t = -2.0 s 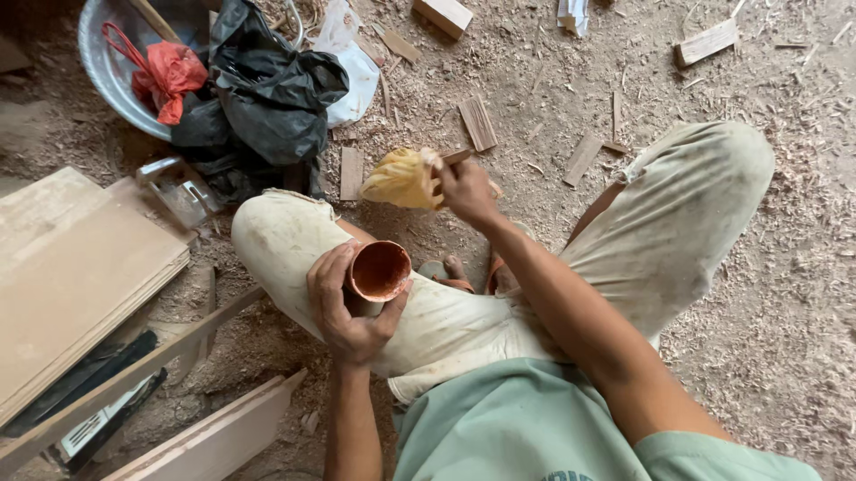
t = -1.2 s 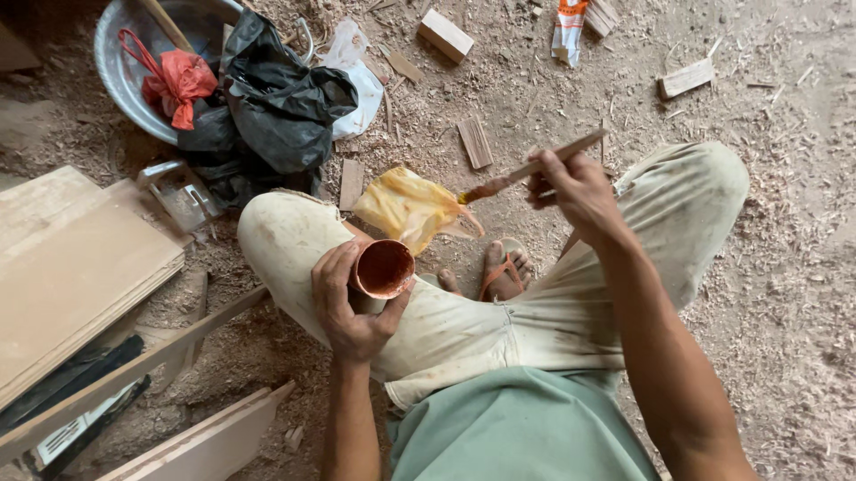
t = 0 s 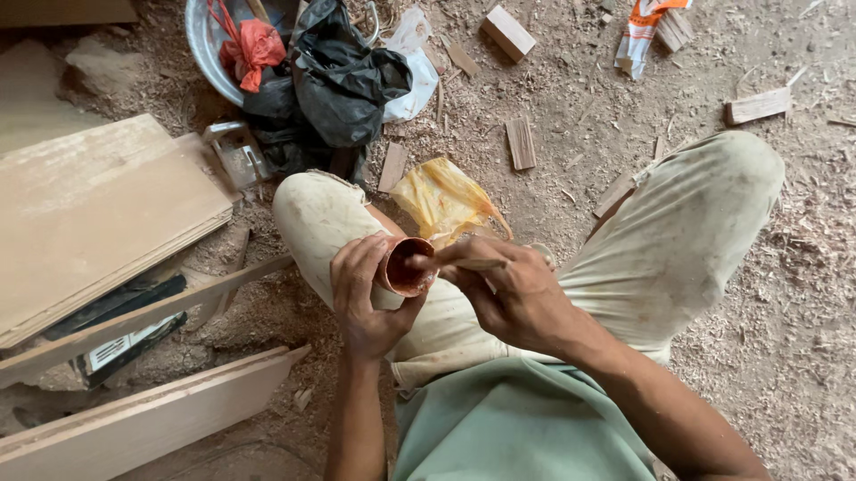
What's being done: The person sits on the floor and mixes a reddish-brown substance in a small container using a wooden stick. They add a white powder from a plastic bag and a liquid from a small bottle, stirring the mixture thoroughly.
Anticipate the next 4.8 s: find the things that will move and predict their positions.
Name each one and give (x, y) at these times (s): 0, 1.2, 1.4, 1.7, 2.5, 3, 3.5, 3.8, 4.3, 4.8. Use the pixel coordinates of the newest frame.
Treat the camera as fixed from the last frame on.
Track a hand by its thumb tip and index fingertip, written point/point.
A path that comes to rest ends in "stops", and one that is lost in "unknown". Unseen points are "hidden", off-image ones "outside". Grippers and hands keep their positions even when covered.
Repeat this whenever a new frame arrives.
small cup of reddish-brown paste: (407, 269) (412, 298) (418, 298) (442, 183) (476, 85) stops
wooden stirring stick: (461, 263) (468, 343) (468, 304) (472, 130) (505, 48) stops
yellow plastic bag: (443, 200) (443, 200) (443, 200) (443, 200) (483, 164) (431, 183) (423, 170) (437, 203) (428, 154) (444, 158)
left hand: (428, 277)/(384, 242) (432, 311)/(382, 277) (444, 302)/(394, 271) (473, 202)/(422, 153) (480, 203)/(441, 150) (394, 193)/(384, 200) (384, 151)/(400, 147) (403, 144)/(426, 141) (388, 140)/(408, 134) (405, 152)/(413, 144)
right hand: (447, 274)/(422, 263) (476, 342)/(454, 331) (459, 311)/(446, 296) (485, 191)/(477, 150) (505, 190)/(517, 180) (459, 136)/(466, 134) (426, 141)/(414, 135) (419, 160)/(424, 149) (412, 132)/(411, 134) (427, 162)/(399, 124)

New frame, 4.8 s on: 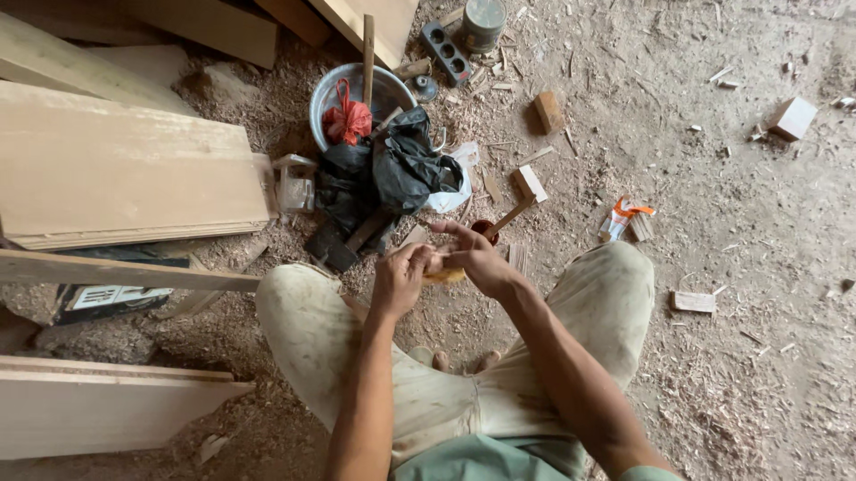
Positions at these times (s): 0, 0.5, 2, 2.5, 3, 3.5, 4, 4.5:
small cup of reddish-brown paste: (484, 232) (484, 232) (484, 232) (484, 232) (484, 232) (484, 232) (498, 215) (490, 222)
wooden stirring stick: (511, 215) (511, 215) (511, 215) (511, 215) (511, 215) (511, 215) (535, 197) (537, 196)
yellow plastic bag: (443, 271) (422, 269) (309, 78) (327, 77) stops
white plastic bag of powder: (455, 183) (455, 183) (455, 183) (455, 183) (455, 183) (455, 183) (504, 150) (530, 143)
left hand: (426, 248)/(429, 248) (403, 238)/(411, 251) (300, 161)/(286, 134) (428, 282)/(432, 266) (442, 183)/(438, 180) (420, 145)/(414, 156) (474, 134)/(472, 133) (459, 177)/(454, 172)
right hand: (440, 261)/(427, 229) (424, 271)/(426, 271) (506, 280)/(503, 270) (512, 230)/(534, 236) (484, 210)/(483, 206) (505, 212)/(507, 213) (479, 235)/(506, 223) (475, 243)/(498, 228)

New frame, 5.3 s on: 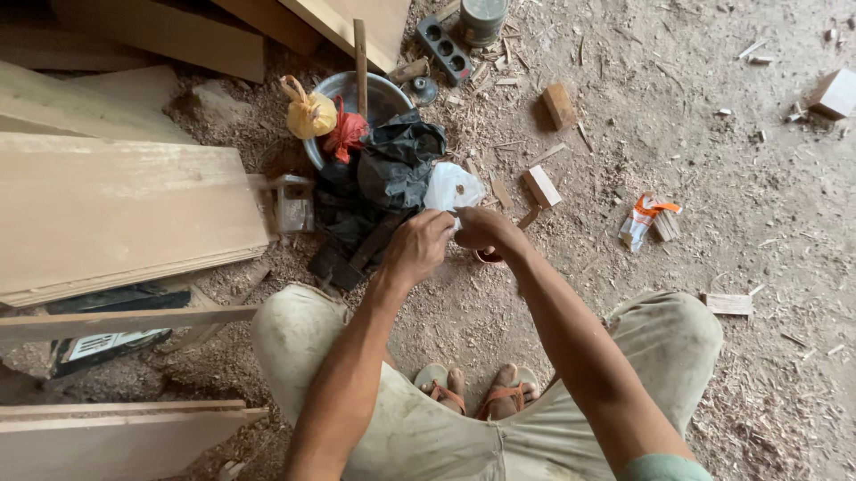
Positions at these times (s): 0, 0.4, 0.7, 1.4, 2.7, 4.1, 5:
white plastic bag of powder: (452, 191) (451, 197) (442, 206) (448, 339) (550, 281) (550, 279) (551, 287)
left hand: (446, 226)/(451, 222) (444, 228)/(446, 228) (424, 248)/(429, 241) (453, 345)/(449, 340) (549, 284)/(573, 285) (549, 268)/(577, 271) (568, 296)/(564, 297)
right hand: (467, 232)/(458, 200) (492, 205)/(495, 172) (464, 194)/(461, 181) (457, 359)/(450, 349) (505, 200)/(508, 204) (517, 221)/(518, 225) (515, 219)/(522, 227)

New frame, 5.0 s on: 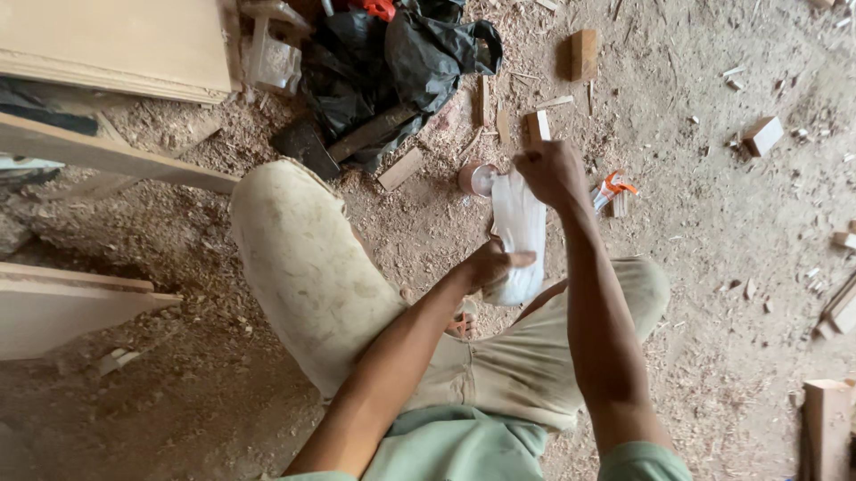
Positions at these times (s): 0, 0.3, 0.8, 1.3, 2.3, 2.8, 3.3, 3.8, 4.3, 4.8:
wooden stirring stick: (541, 171) (541, 171) (541, 171) (509, 184) (507, 180) (508, 180) (514, 181) (518, 180) stops
white plastic bag of powder: (516, 240) (463, 231) (428, 200) (403, 190) (389, 193) (391, 190) (390, 189) (391, 186) (396, 183) (396, 180)
left hand: (534, 257)/(522, 254) (452, 234)/(444, 237) (421, 176)/(428, 168) (456, 191)/(476, 173) (452, 183)/(446, 196) (459, 185)/(452, 197) (456, 187)/(445, 199) (457, 185)/(452, 198) (461, 191)/(458, 200) (465, 189)/(461, 197)
right hand: (524, 160)/(526, 172) (491, 228)/(487, 223) (541, 153)/(552, 149) (497, 176)/(490, 180) (506, 174)/(494, 182) (506, 176)/(491, 183) (513, 175)/(500, 178) (518, 173)/(502, 178) (514, 176)/(500, 177) (511, 175)/(498, 178)

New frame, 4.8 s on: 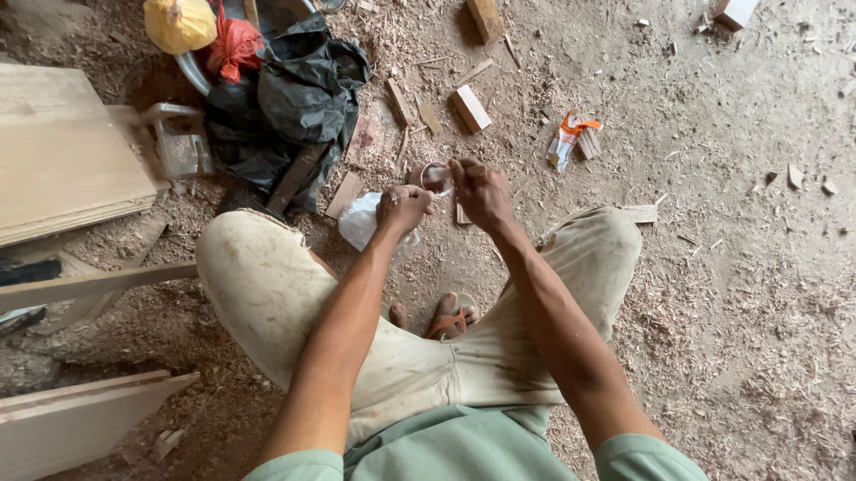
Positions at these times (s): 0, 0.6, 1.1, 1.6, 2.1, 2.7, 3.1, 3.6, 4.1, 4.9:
wooden stirring stick: (453, 170) (449, 181) (435, 183) (445, 183) (442, 181) (448, 179) (432, 155) stops
white plastic bag of powder: (361, 220) (360, 219) (360, 219) (361, 222) (363, 218) (372, 233) (390, 220) stops
left hand: (427, 198)/(429, 206) (426, 197)/(428, 207) (423, 198)/(423, 210) (424, 200)/(429, 208) (421, 190)/(420, 202) (424, 194)/(420, 210) (441, 241)/(430, 236) (496, 451)/(502, 445) outside outside
right hand: (458, 167)/(451, 174) (448, 172)/(446, 186) (437, 193)/(429, 188) (446, 183)/(444, 182) (448, 186)/(440, 183) (446, 190)/(437, 193) (491, 177)/(479, 192) outside outside outside

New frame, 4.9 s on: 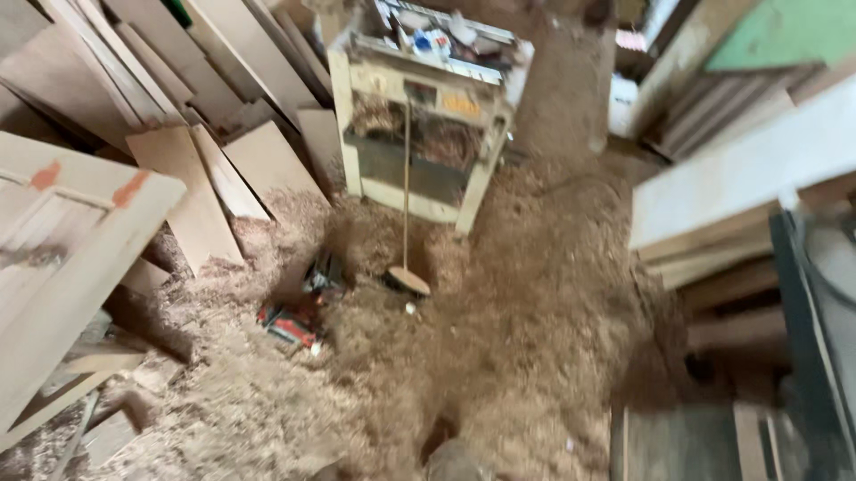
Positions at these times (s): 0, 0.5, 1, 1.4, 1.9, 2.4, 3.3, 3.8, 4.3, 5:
blue and white glue pouch: (431, 44) (431, 44) (431, 44) (345, 16) outside outside outside outside (656, 108) (745, 262)
left hand: (388, 452)/(391, 439) (345, 411)/(345, 404) (278, 257)/(281, 262) (250, 205)/(253, 215) (294, 3)/(325, 17) outside outside (532, 56)/(532, 75) (592, 158)/(588, 168) (600, 241)/(589, 240)
right hand: (502, 433)/(507, 444) (447, 263)/(443, 257) (383, 95)/(393, 79) (368, 40)/(368, 40) outside outside (435, 9)/(445, 10) (523, 28)/(546, 47) (611, 137)/(620, 165) (656, 284)/(657, 299)

